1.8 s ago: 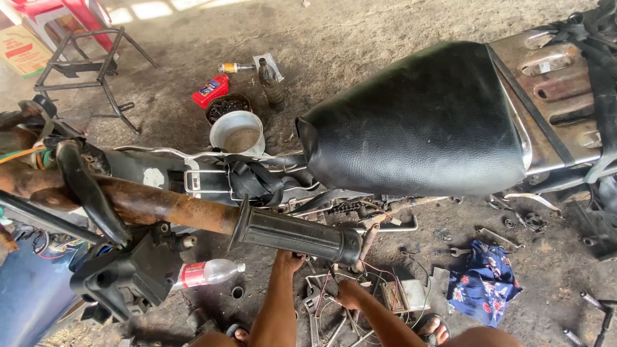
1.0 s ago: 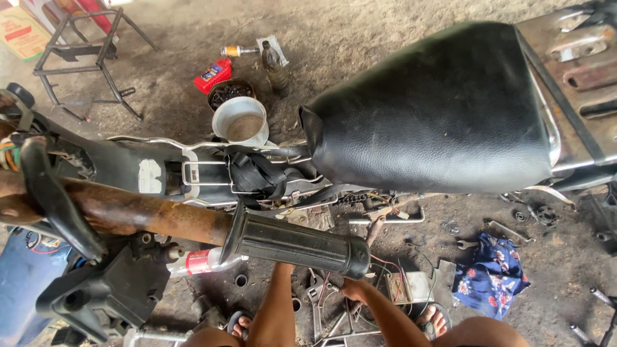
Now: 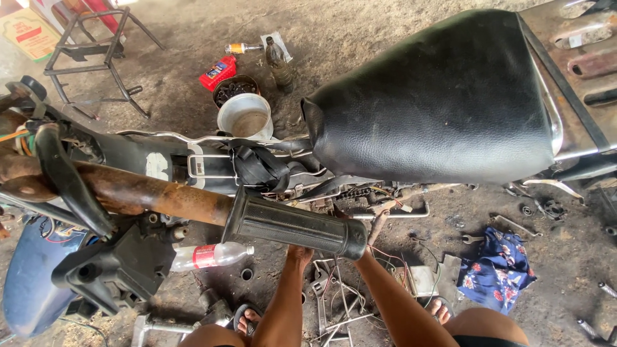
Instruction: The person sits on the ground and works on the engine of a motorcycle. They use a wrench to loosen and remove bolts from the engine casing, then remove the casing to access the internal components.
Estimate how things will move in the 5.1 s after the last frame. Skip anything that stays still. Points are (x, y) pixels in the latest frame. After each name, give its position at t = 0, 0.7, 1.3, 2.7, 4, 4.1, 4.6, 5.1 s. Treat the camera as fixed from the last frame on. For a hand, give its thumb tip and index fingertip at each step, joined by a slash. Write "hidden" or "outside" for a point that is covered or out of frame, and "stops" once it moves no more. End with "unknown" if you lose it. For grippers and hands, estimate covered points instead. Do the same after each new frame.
metal engine side cover with stator coil: hidden hidden hidden (314, 251) (336, 243) (336, 242) (333, 240) (316, 243)
left hand: (306, 228)/(306, 228) (304, 224)/(307, 225) (302, 227)/(306, 226) (290, 237)/(313, 240) (360, 291)/(339, 256) (363, 290)/(347, 255) (297, 242)/(291, 239) (295, 236)/(297, 233)
right hand: (326, 243)/(326, 248) (341, 217)/(334, 219) (334, 225)/(330, 224) (317, 240)/(325, 235) (348, 214)/(336, 228) (348, 216)/(337, 223) (343, 216)/(332, 226) (328, 220)/(324, 224)

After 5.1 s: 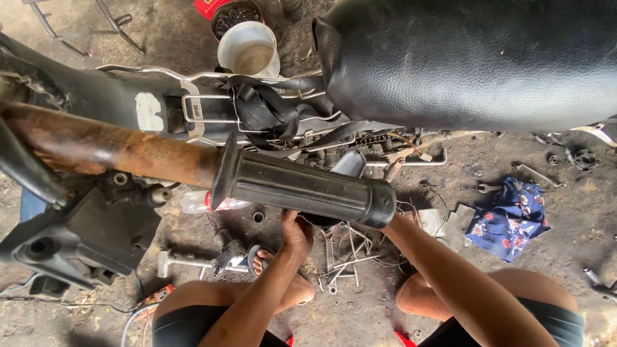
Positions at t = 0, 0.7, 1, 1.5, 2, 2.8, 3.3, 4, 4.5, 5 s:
metal engine side cover with stator coil: (326, 210) (328, 185) (313, 187) (310, 188) (312, 192) (308, 195) (309, 194) stops
left hand: (303, 204)/(306, 199) (284, 203)/(294, 194) (276, 196)/(282, 179) (270, 187)/(297, 181) (274, 184)/(303, 176) (270, 183)/(295, 173) (273, 183)/(299, 172) (272, 185)/(297, 176) (271, 186)/(294, 177) (273, 179)/(298, 170)
right hand: (339, 186)/(334, 190) (343, 195)/(339, 198) (340, 195)/(335, 196) (318, 207)/(306, 196) (324, 195)/(321, 192) (325, 197)/(324, 199) (320, 200)/(320, 199) (361, 170)/(359, 167) (365, 169)/(363, 173) (360, 170)/(357, 170)

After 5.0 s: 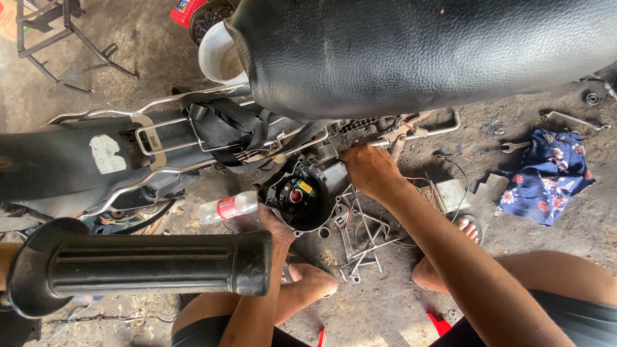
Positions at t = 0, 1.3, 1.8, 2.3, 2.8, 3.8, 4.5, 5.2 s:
left hand: (257, 187)/(282, 172) (261, 188)/(283, 175) (260, 188)/(280, 177) (252, 184)/(271, 175) (247, 181)/(266, 173) (240, 179)/(259, 171) (258, 189)/(273, 180) (254, 189)/(271, 180)

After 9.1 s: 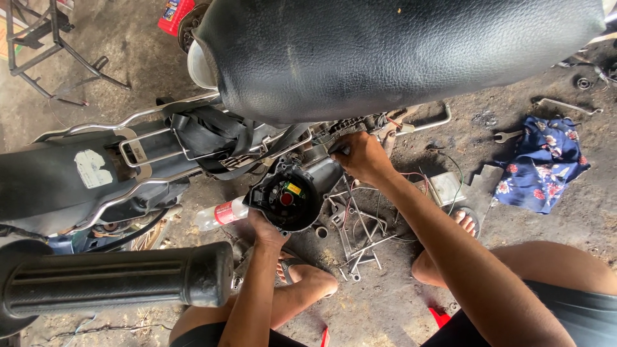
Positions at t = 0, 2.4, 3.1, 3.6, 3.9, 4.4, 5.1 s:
metal engine side cover with stator coil: (290, 197) hidden (335, 147) (328, 156) (317, 159) (326, 181) (332, 166)
long T-handle wrench: hidden outside outside (595, 243) (589, 129) (371, 132) (354, 131)
right hand: (332, 155)/(331, 152) outside (615, 234)/outside (605, 92)/(604, 89) (540, 81)/(533, 95) (399, 95)/(401, 116) (379, 96)/(381, 111)

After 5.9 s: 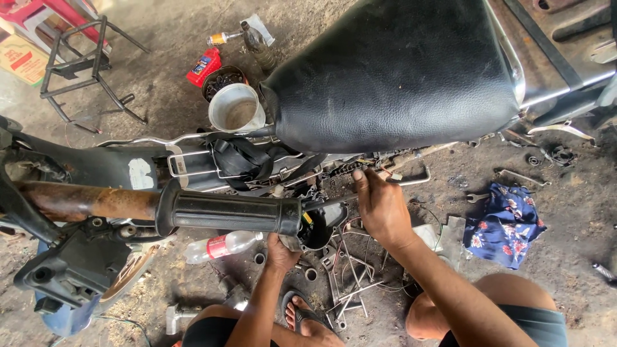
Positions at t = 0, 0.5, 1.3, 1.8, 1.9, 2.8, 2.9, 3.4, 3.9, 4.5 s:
metal engine side cover with stator coil: (316, 226) (316, 225) (309, 226) (305, 224) (298, 224) (284, 221) (282, 221) (281, 219) (282, 222) (291, 221)
long T-handle wrench: (335, 200) (345, 203) (351, 199) (351, 199) (344, 201) (332, 200) (331, 199) (323, 198) (322, 201) (329, 202)
left hand: (283, 224)/(295, 222) (292, 227)/(298, 228) (296, 219)/(293, 208) (291, 224)/(288, 216) (286, 225)/(275, 206) (272, 232)/(269, 215) (270, 232)/(267, 216) (259, 219)/(269, 213) (261, 228)/(267, 218) (271, 234)/(276, 224)
right hand: (360, 174)/(361, 179) (377, 162)/(384, 167) (387, 175)/(388, 174) (382, 183)/(381, 178) (377, 184)/(382, 170) (377, 172)/(371, 168) (378, 172)/(369, 168) (366, 167)/(371, 172) (361, 165)/(352, 175) (373, 166)/(360, 172)

